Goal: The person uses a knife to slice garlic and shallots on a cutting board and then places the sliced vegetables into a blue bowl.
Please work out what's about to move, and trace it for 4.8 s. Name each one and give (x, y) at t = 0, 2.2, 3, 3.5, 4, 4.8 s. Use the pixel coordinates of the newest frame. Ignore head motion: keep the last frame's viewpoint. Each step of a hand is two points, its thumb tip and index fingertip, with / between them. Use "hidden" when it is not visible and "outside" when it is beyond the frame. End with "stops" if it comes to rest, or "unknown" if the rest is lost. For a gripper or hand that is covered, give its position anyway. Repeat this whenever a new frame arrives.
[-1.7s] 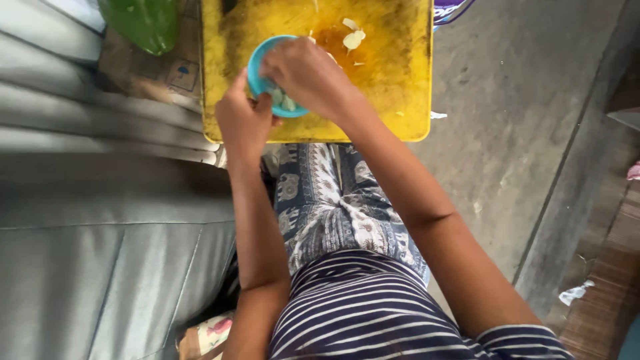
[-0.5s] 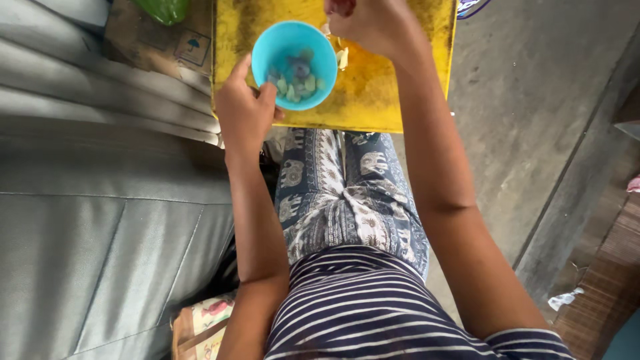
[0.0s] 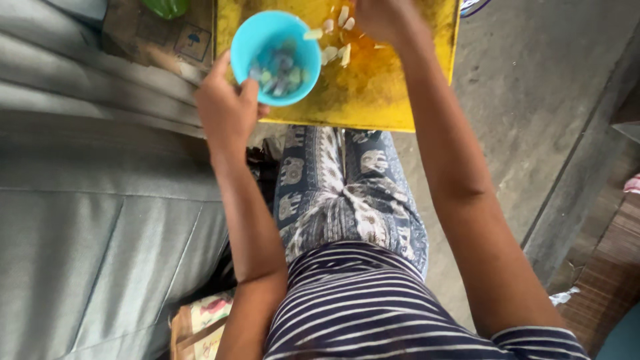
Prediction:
blue plastic bowl: (275, 58) (305, 135) (272, 143) outside outside outside
sliced garlic and shallot pieces: hidden (296, 164) (291, 146) outside outside hidden
left hand: (249, 79)/(237, 47) (284, 152)/(277, 128) (251, 169)/(241, 132) outside outside outside

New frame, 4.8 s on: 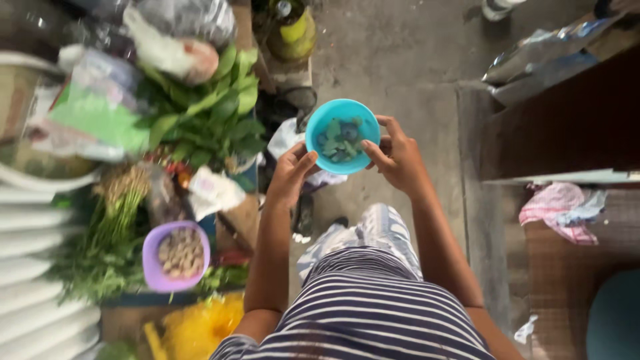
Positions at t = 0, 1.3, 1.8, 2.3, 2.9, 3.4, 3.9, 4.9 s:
blue plastic bowl: (343, 136) outside outside outside outside outside stops
sliced garlic and shallot pieces: (341, 140) outside outside outside outside outside outside outside
left hand: (311, 155)/(318, 142) outside outside outside outside outside outside outside
right hand: (363, 144)/(371, 121) outside outside outside outside unknown

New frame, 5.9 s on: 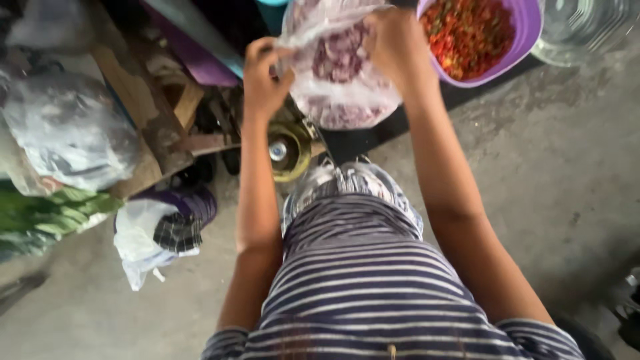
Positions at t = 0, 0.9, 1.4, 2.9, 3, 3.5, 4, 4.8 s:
blue plastic bowl: (273, 2) (273, 2) (273, 2) (210, 31) (208, 55) (230, 177) (315, 213) outside
handful of sliced shallots: (343, 52) (350, 46) (351, 13) (224, 24) (223, 53) (238, 169) (309, 207) outside
left hand: (287, 66)/(292, 46) (307, 67)/(319, 50) (291, 66)/(299, 48) (212, 45)/(212, 49) (212, 70)/(210, 70) (228, 196)/(220, 177) (294, 210)/(287, 189) outside
right hand: (368, 36)/(363, 15) (343, 60)/(340, 45) (340, 29)/(348, 22) (233, 17)/(225, 7) (236, 33)/(226, 25) (228, 187)/(212, 172) (318, 220)/(309, 215) outside

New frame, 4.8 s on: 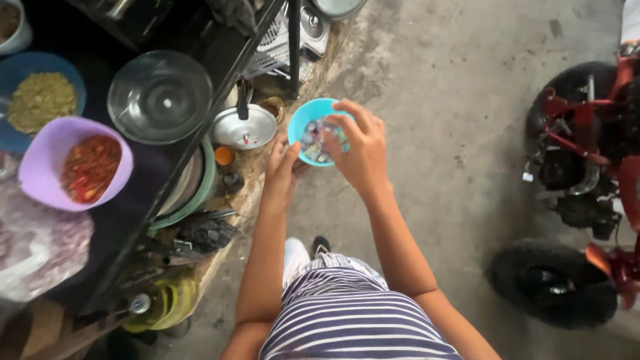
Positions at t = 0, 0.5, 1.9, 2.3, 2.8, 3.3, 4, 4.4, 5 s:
blue plastic bowl: (322, 132) (303, 4) outside outside outside outside outside outside outside
handful of sliced shallots: (320, 140) (306, 12) outside outside outside outside outside outside outside
left hand: (293, 144)/(296, 136) (291, 18)/(285, 17) outside outside outside outside outside outside outside
right hand: (322, 136)/(329, 123) (382, 26)/(390, 9) outside outside outside outside outside outside outside

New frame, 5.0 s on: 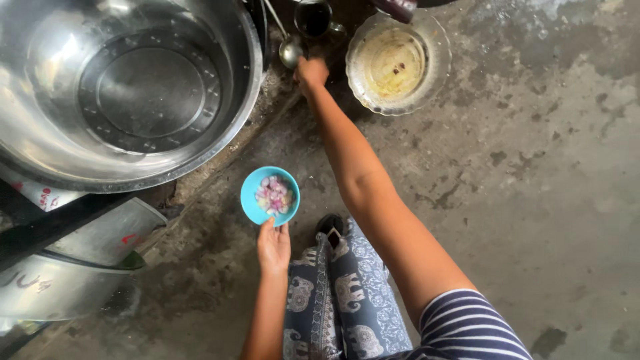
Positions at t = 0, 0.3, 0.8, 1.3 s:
blue plastic bowl: (270, 196) (297, 229) outside hidden
handful of sliced shallots: (275, 194) (301, 225) outside hidden
metal ladle: (288, 46) (320, 119) outside hidden
left hand: (269, 219)/(268, 204) (291, 259)/(289, 240) outside unknown
right hand: (299, 56)/(298, 68) (329, 129)/(331, 146) outside unknown

